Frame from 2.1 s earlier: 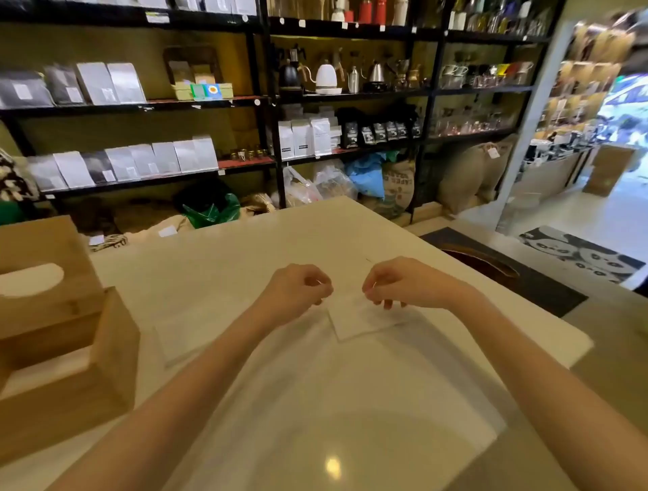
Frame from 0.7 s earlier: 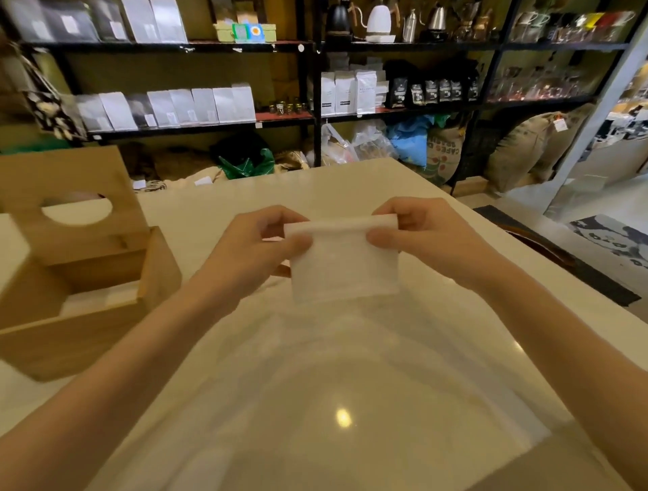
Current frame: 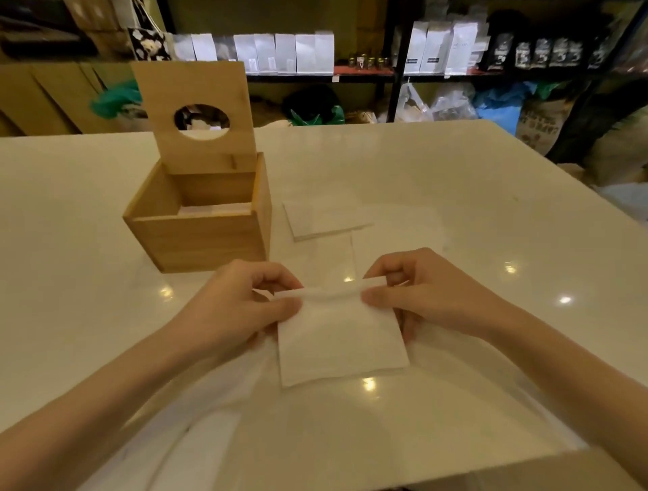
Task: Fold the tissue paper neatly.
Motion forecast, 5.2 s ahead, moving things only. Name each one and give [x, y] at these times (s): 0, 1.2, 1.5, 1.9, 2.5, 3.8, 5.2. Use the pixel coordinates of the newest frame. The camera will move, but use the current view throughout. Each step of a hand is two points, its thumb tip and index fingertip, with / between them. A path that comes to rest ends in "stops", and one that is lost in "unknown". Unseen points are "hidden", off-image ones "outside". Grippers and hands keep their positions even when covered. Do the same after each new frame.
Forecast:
white folded tissue: [385, 243] [385, 243] [403, 258] [399, 227] [343, 302] [336, 336] [336, 336]
white folded tissue: [324, 217] [324, 217] [324, 217] [324, 217] [324, 217] [324, 217] [346, 201]
left hand: [305, 297]/[309, 298] [385, 239]/[376, 230] [384, 240]/[373, 234] [371, 207]/[374, 204] [295, 255]/[308, 254] [353, 188]/[361, 178] [320, 177]/[320, 178]
right hand: [363, 294]/[363, 300] [425, 242]/[417, 227] [424, 241]/[422, 234] [423, 214]/[416, 200] [378, 258]/[371, 264] [370, 197]/[362, 194] [361, 169]/[354, 169]

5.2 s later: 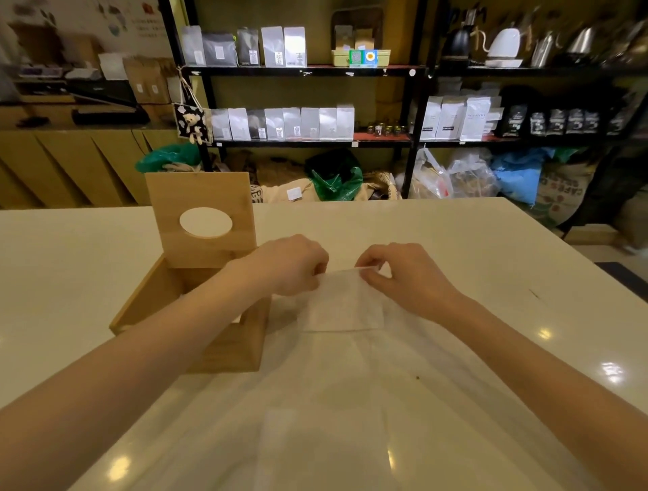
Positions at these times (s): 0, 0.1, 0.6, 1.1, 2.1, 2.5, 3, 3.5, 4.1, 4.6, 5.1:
white folded tissue: [344, 300] [345, 289] [336, 396] [328, 486] [326, 471] [326, 471] [326, 471] [326, 471] [326, 471] hidden hidden
white folded tissue: [414, 334] [414, 334] [414, 334] [414, 334] [414, 334] [414, 334] [422, 338] [386, 392] [321, 490] stops
left hand: [319, 273]/[321, 271] [327, 260]/[328, 259] [316, 329]/[330, 327] [302, 429]/[303, 439] [401, 316]/[410, 289] [391, 307]/[387, 293] [387, 304]/[387, 300] [348, 343]/[356, 342] [284, 431]/[293, 435] [284, 434]/[293, 367] [293, 440]/[300, 417]
right hand: [362, 266]/[355, 265] [370, 253]/[361, 254] [390, 324]/[378, 323] [361, 421]/[358, 423] [451, 318]/[445, 290] [452, 324]/[440, 301] [453, 315]/[447, 307] [420, 344]/[413, 353] [366, 421]/[364, 444] [370, 427]/[360, 381] [366, 446]/[361, 424]

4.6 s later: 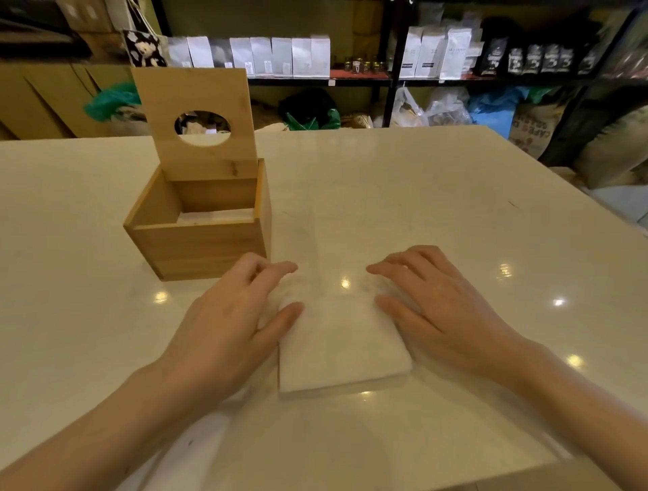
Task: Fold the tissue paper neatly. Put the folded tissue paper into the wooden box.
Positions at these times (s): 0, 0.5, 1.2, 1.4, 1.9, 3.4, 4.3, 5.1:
white folded tissue: [341, 344] [342, 344] [315, 271] [268, 229] [187, 180] [211, 218] [208, 216] [201, 179]
left hand: [309, 298]/[307, 253] [313, 310]/[315, 297] [285, 275]/[291, 254] [253, 252]/[238, 226] [162, 156]/[152, 171] [193, 196]/[191, 192] [184, 183]/[198, 197] [225, 142]/[196, 76]
right hand: [380, 295]/[365, 269] [375, 313]/[367, 304] [344, 258]/[337, 250] [313, 219]/[302, 207] [229, 149]/[233, 151] [226, 190]/[225, 184] [226, 181]/[217, 190] [268, 143]/[270, 83]

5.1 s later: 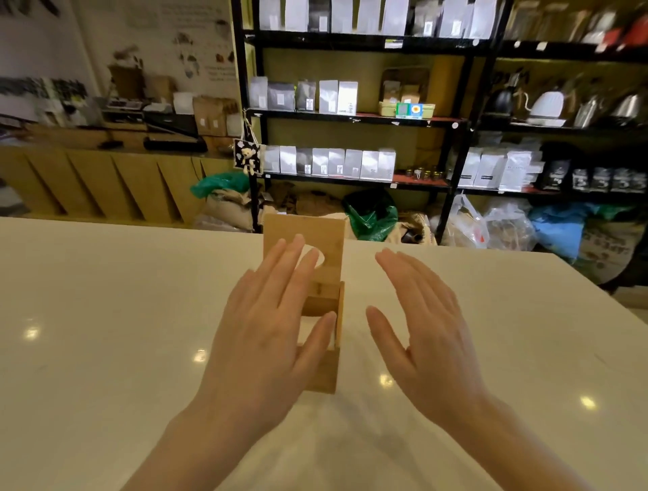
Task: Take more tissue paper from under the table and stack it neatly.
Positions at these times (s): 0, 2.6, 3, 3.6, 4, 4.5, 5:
right hand: [368, 304]/[374, 254] outside outside outside outside outside outside

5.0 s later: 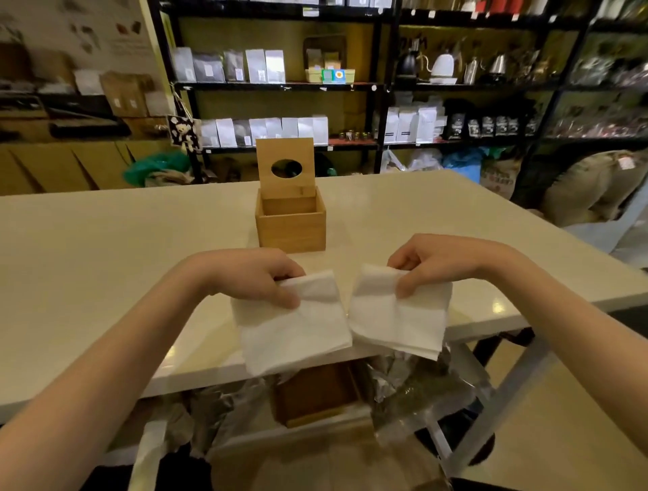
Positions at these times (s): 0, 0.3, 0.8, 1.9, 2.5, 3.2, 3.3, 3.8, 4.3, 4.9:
stack of white tissues: [294, 323] [299, 298] [299, 276] [298, 273] [298, 263] [374, 220] [378, 230] [372, 250] stops
stack of white tissues: [400, 312] [393, 290] [372, 267] [375, 287] stops
left hand: [306, 300]/[308, 306] [308, 279]/[311, 282] [309, 260]/[309, 258] [289, 276]/[291, 247] [291, 254]/[288, 249] [346, 205]/[348, 193] [352, 211]/[352, 197] [354, 235]/[352, 223] [354, 238]/[340, 247] [365, 255]/[349, 242]
right hand: [392, 289]/[389, 293] [382, 270]/[387, 272] [364, 248]/[357, 248] [306, 271]/[294, 245] [302, 260]/[306, 249] [389, 204]/[378, 210] [391, 217]/[381, 224] [385, 243]/[391, 244] [385, 244]/[381, 232] [389, 258]/[382, 239]

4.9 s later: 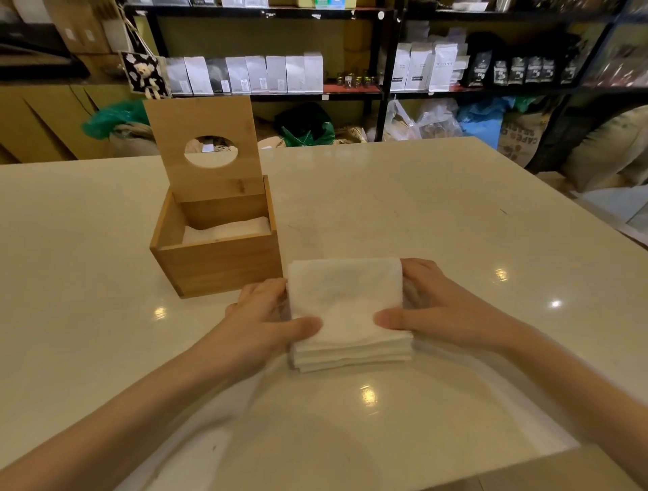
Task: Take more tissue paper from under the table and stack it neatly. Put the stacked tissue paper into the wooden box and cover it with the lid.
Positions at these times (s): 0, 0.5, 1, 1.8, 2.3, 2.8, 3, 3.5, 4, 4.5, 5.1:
stack of white tissues: [347, 304] [349, 306] [263, 162] [214, 186] [216, 195] [221, 231] [225, 246] [224, 256] [211, 246] [219, 250] [223, 253]
stack of white tissues: [352, 355] [354, 353] [278, 237] [224, 228] [226, 238] [233, 281] [235, 286] hidden hidden hidden hidden
left hand: [331, 319]/[314, 278] [321, 324]/[312, 266] [218, 164]/[233, 164] [191, 181]/[199, 196] [191, 187]/[201, 197] [198, 230]/[190, 228] [205, 250]/[197, 249] [209, 258]/[175, 268] [190, 243]/[190, 233] [203, 264]/[194, 216] [211, 266]/[212, 223]
right hand: [373, 317]/[366, 277] [376, 319]/[374, 258] [316, 182]/[302, 171] [229, 173]/[236, 182] [236, 179]/[239, 186] [236, 213]/[243, 224] [237, 232]/[251, 239] [244, 244]/[269, 243] [239, 224]/[239, 219] [235, 253]/[233, 211] [230, 245]/[217, 212]

